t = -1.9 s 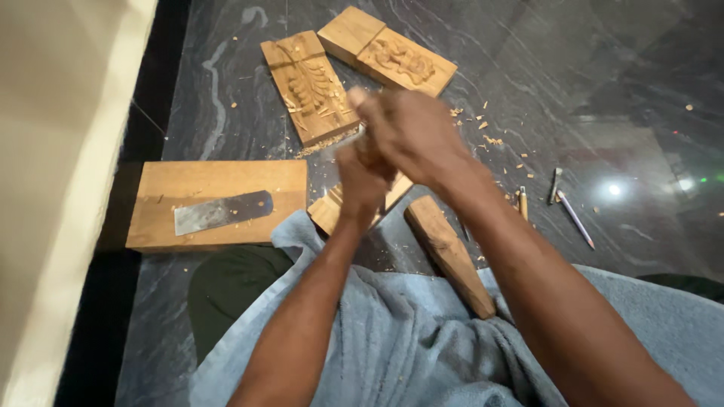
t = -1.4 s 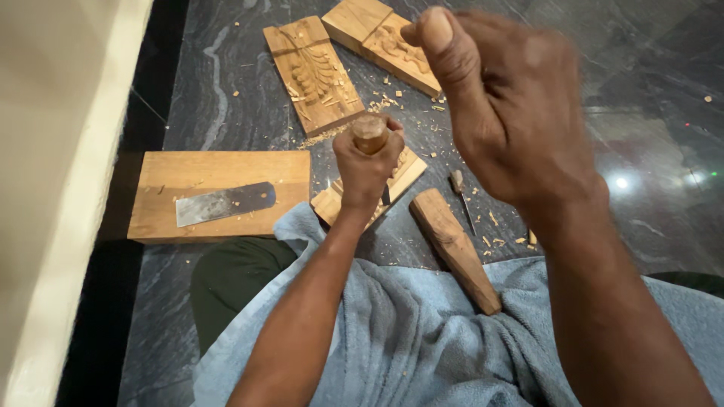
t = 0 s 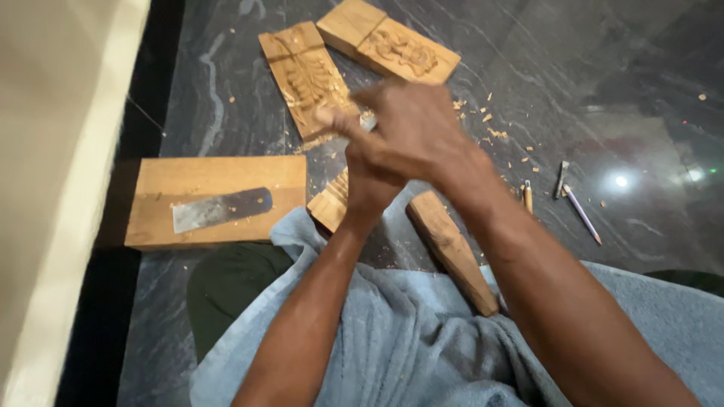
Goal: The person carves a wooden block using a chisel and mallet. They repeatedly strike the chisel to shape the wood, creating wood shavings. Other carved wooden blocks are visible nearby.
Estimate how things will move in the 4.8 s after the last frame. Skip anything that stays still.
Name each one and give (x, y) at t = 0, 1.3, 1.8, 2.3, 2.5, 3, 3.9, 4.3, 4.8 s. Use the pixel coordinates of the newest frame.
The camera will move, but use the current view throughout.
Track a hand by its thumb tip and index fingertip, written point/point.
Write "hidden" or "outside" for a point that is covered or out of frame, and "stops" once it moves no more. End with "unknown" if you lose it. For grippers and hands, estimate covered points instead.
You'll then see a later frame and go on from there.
wooden-handled flat chisel: hidden (387, 144) (393, 156) (344, 148) (359, 153) (379, 152) (359, 159) (371, 152) (386, 159)
wooden club mallet: (451, 250) (630, 126) (461, 137) (526, 138) (538, 136) (528, 112) (541, 123) (475, 118) (449, 130)
left hand: (414, 158)/(404, 141) (423, 135)/(412, 140) (418, 151)/(412, 151) (367, 111)/(355, 101) (387, 119)/(383, 117) (409, 143)/(406, 137) (385, 131)/(380, 128) (404, 142)/(397, 139) (411, 152)/(400, 156)
right hand: (326, 117)/(358, 100) (551, 194)/(604, 148) (470, 186)/(495, 117) (491, 190)/(538, 146) (495, 188)/(546, 147) (481, 177)/(547, 116) (497, 190)/(571, 108) (457, 184)/(511, 102) (454, 185)/(481, 108)

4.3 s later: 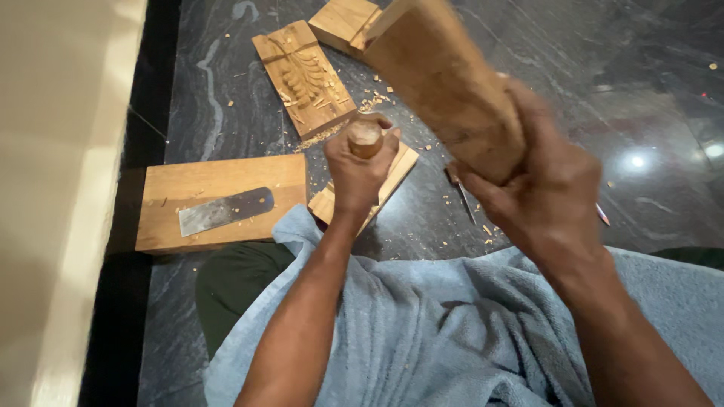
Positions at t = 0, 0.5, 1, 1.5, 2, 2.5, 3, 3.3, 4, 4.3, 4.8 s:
wooden-handled flat chisel: (364, 145) (381, 151) (354, 122) (370, 144) (387, 152) (387, 161) (362, 144) (386, 151) (456, 198) (453, 189) (448, 183)
wooden club mallet: (455, 99) (429, 114) (512, 121) (531, 120) (506, 105) (452, 133) (538, 116) (452, 123) (610, 157) (601, 155) (577, 161)
left hand: (397, 133)/(390, 130) (406, 142)/(395, 147) (387, 110)/(354, 89) (407, 125)/(396, 132) (418, 148)/(412, 150) (413, 160)/(409, 155) (397, 130)/(391, 134) (415, 149)/(410, 148) (509, 190)/(494, 177) (501, 181)/(488, 169) (486, 173)/(480, 160)
right hand: (450, 171)/(497, 82) (447, 172)/(466, 90) (480, 188)/(551, 118) (489, 185)/(564, 124) (472, 177)/(551, 105) (459, 193)/(495, 109) (497, 186)/(572, 116) (456, 191)/(499, 109) (557, 203)/(598, 190) (550, 199)/(589, 188) (532, 206)/(568, 178)

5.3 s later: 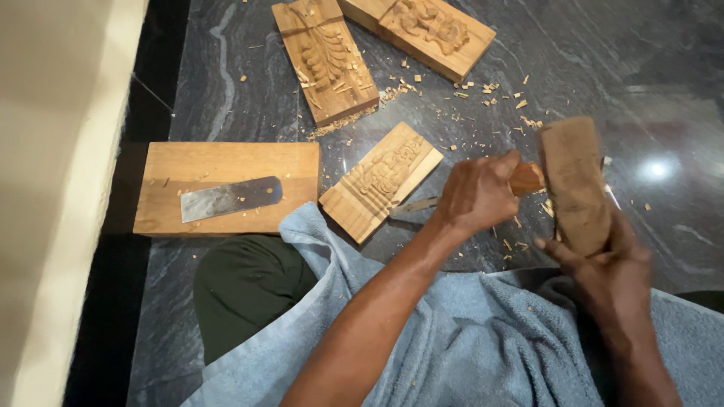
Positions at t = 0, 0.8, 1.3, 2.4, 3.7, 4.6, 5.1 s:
wooden-handled flat chisel: (472, 192) (466, 191) (559, 241) (492, 183) (369, 185) (496, 211) (499, 209)
wooden club mallet: (578, 196) (571, 191) (541, 197) (677, 193) (689, 182) (716, 217) (693, 218)
left hand: (509, 186)/(513, 167) (501, 176)/(506, 164) (663, 255)/(660, 224) (545, 190)/(562, 150) (458, 176)/(451, 172) (545, 204)/(547, 192) (549, 204)/(553, 189)
right hand: (543, 237)/(587, 200) (538, 232)/(582, 191) (532, 245)/(545, 212) (625, 221)/(633, 221) (623, 226)/(629, 225) (665, 217)/(676, 231) (631, 252)/(675, 237)

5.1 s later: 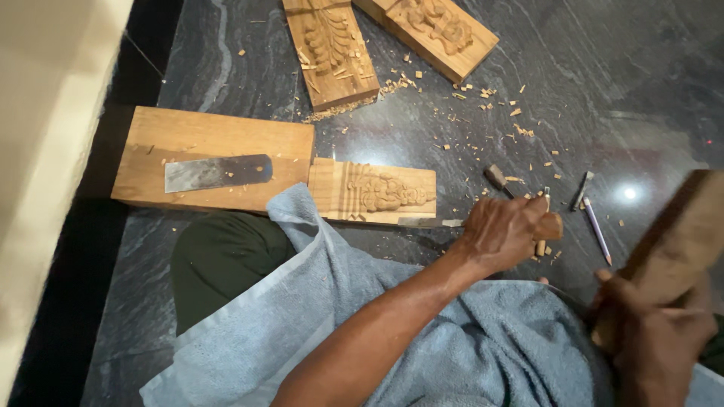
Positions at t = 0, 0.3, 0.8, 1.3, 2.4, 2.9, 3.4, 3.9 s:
wooden club mallet: (667, 254) (603, 244) (622, 238) (668, 250) (606, 239) (604, 246) (598, 246) (595, 246)
left hand: (534, 226)/(538, 211) (533, 229)/(543, 212) (540, 232)/(549, 227) (537, 224)/(537, 213) (531, 221)/(533, 208) (530, 229)/(540, 205) stops
right hand: (607, 281)/(648, 271) (565, 284)/(608, 237) (575, 278)/(619, 248) (604, 268)/(648, 269) (568, 281)/(612, 249) (566, 281)/(600, 247) (562, 280)/(590, 245) (557, 279)/(581, 246)

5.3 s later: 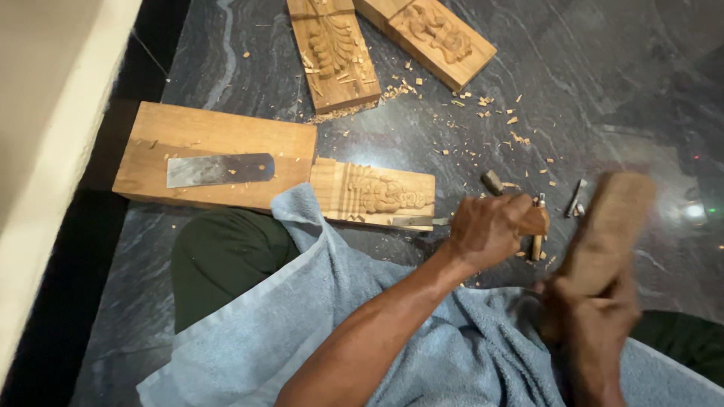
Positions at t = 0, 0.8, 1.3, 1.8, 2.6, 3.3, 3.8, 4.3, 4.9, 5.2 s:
wooden-handled flat chisel: (472, 222) (468, 220) (467, 221) (465, 221) (462, 218) (461, 216) stops
wooden club mallet: (600, 246) (563, 243) (556, 247) (567, 245) (574, 241) (568, 239) (548, 241) (546, 245) (578, 233) (547, 237)
left hand: (518, 221)/(524, 211) (511, 223)/(519, 210) (514, 221)/(516, 210) (513, 223)/(519, 208) (504, 221)/(507, 210) (500, 216)/(508, 202) (503, 220)/(506, 209) (498, 218)/(503, 210) (498, 218)/(504, 206) (496, 220)/(506, 202)
right hand: (554, 281)/(580, 250) (543, 283)/(574, 244) (539, 286)/(557, 255) (545, 282)/(562, 251) (537, 285)/(561, 247) (534, 283)/(561, 247) (531, 278)/(556, 242) (529, 282)/(546, 256) (540, 271)/(546, 249) (528, 277)/(547, 247)

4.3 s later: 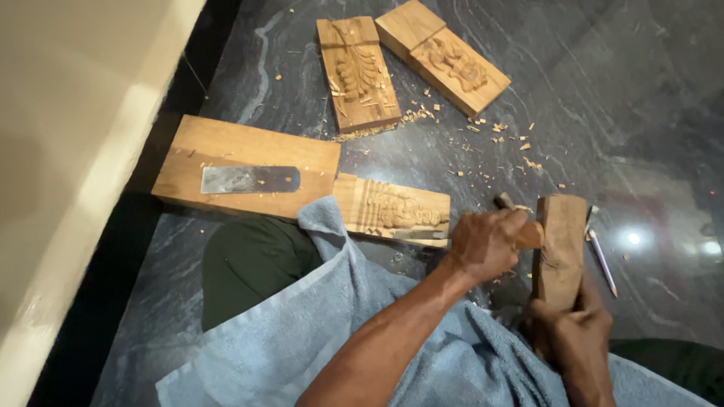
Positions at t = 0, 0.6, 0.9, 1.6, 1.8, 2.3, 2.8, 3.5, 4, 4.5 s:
wooden-handled flat chisel: (472, 235) (473, 229) (470, 232) (467, 232) (468, 230) (465, 235) (463, 237) (462, 231) (329, 121) (411, 159)
wooden club mallet: (559, 262) (591, 251) (560, 254) (558, 258) (584, 253) (559, 256) (552, 260) (565, 260) (577, 264) (566, 264)
left hand: (511, 234)/(517, 226) (511, 234)/(518, 222) (509, 236)/(520, 218) (504, 232)/(513, 223) (506, 232)/(512, 224) (504, 237)/(510, 228) (503, 233)/(508, 230) (499, 230)/(514, 207) (364, 103)/(361, 101) (449, 150)/(434, 150)
right hand: (542, 298)/(558, 273) (553, 287)/(559, 265) (541, 293)/(560, 264) (542, 295)/(559, 265) (543, 294)/(565, 261) (542, 295)/(569, 264) (539, 294)/(561, 263) (543, 297)/(569, 261) (544, 299)/(566, 261) (537, 301)/(564, 256)

